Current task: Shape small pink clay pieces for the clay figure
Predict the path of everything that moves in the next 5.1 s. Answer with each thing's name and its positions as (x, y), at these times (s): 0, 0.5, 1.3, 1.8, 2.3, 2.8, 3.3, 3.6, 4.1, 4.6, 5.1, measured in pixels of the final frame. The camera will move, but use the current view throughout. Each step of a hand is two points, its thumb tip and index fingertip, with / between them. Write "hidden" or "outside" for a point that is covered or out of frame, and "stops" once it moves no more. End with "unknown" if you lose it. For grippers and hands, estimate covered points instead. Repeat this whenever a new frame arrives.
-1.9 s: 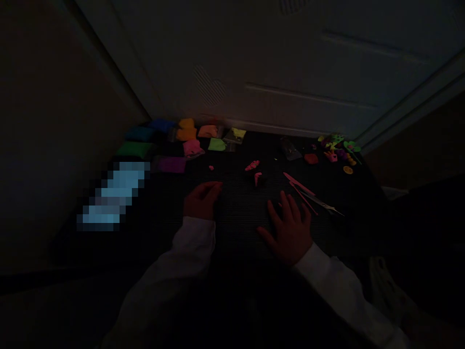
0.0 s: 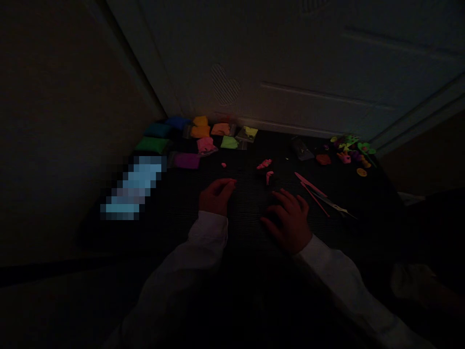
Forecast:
left hand: (233, 182)/(235, 181) (234, 183)/(236, 181) (235, 183)/(236, 182) (235, 183)/(236, 182) (235, 183)/(236, 182) (235, 183)/(236, 182) (237, 201)/(241, 194) (238, 201)/(239, 199) (260, 210)/(262, 207) (259, 212)/(261, 211) (236, 194)/(239, 191)
right hand: (265, 219)/(267, 211) (255, 234)/(258, 206) (256, 238)/(255, 210) (256, 236)/(256, 207) (257, 229)/(259, 202) (282, 207)/(280, 188) (265, 215)/(261, 207) (269, 214)/(266, 206) (273, 218)/(271, 214) (274, 219)/(270, 215) (268, 234)/(261, 207)

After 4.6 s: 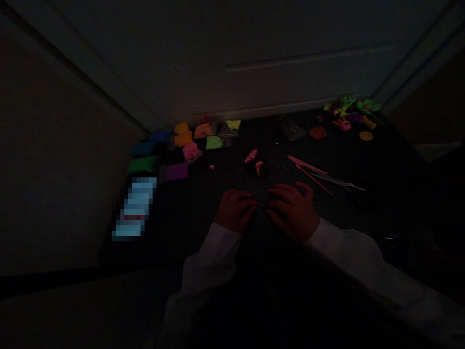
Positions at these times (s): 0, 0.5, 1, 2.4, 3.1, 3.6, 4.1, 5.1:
left hand: (255, 206)/(257, 204) (227, 194)/(230, 190) (226, 192)/(230, 189) (253, 218)/(256, 204) (255, 217)/(256, 206) (250, 214)/(253, 204) (251, 205)/(253, 203) (227, 193)/(230, 188)
right hand: (270, 211)/(267, 206) (266, 226)/(255, 201) (268, 233)/(252, 208) (270, 230)/(267, 206) (263, 230)/(261, 206) (267, 226)/(263, 205) (275, 207)/(270, 199) (264, 232)/(251, 207)

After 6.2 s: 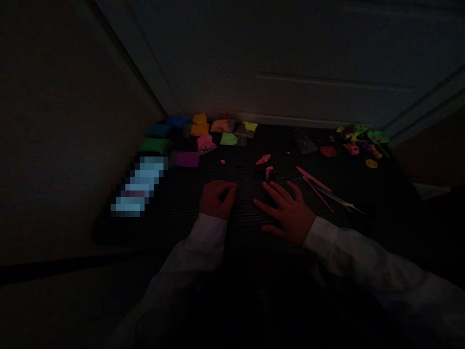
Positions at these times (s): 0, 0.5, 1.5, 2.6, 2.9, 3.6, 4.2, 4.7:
tiny thin pink clay strip: hidden hidden hidden (285, 205) (281, 216) (287, 215) (287, 204) (284, 212)
left hand: (234, 189)/(236, 185) (252, 209)/(257, 203) (255, 217)/(258, 204) (270, 207)/(271, 198) (276, 218)/(277, 215) (230, 167)/(226, 165) (227, 163)/(222, 164) (226, 162)/(222, 158)
right hand: (263, 231)/(255, 203) (268, 220)/(265, 202) (262, 225)/(262, 205) (290, 208)/(288, 204) (285, 220)/(282, 215) (289, 220)/(285, 217) (288, 208)/(287, 205) (291, 222)/(286, 209)

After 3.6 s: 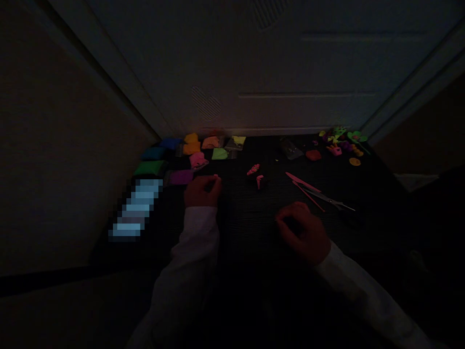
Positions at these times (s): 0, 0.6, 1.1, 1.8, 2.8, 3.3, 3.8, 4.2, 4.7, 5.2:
tiny thin pink clay strip: (278, 220) (279, 210) (278, 217) hidden (279, 213) (279, 221) (279, 218) (278, 216) (284, 207) (283, 206)
right hand: (281, 224)/(277, 222) (281, 213)/(279, 210) (286, 227)/(279, 214) (289, 239)/(276, 215) (282, 217)/(282, 213) (288, 228)/(287, 221) (283, 222)/(285, 222) (286, 246)/(275, 220) (288, 236)/(281, 210) (288, 237)/(280, 211)

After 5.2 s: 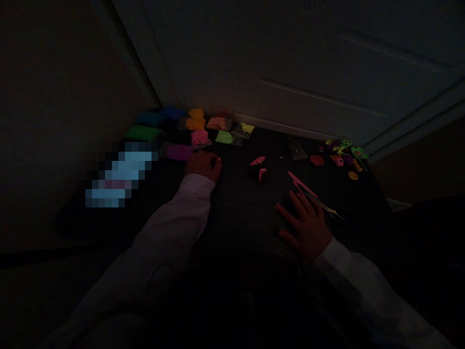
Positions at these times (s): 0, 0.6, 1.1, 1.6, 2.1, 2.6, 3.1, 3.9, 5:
tiny thin pink clay strip: (280, 204) (279, 204) (279, 209) (278, 206) (276, 206) (288, 194) (283, 211) (267, 214) (277, 221)
left hand: (220, 161)/(218, 159) (220, 161)/(218, 159) (220, 161)/(218, 159) (220, 161)/(218, 160) (219, 161)/(219, 159) (234, 175)/(237, 167) (234, 195)/(238, 182) (265, 210)/(268, 214) (222, 194)/(221, 195)
right hand: (279, 235)/(276, 209) (279, 230)/(278, 205) (277, 234)/(274, 208) (285, 219)/(285, 201) (281, 212)/(278, 205) (288, 206)/(283, 197) (283, 210)/(287, 212) (267, 218)/(269, 195) (275, 227)/(285, 226)

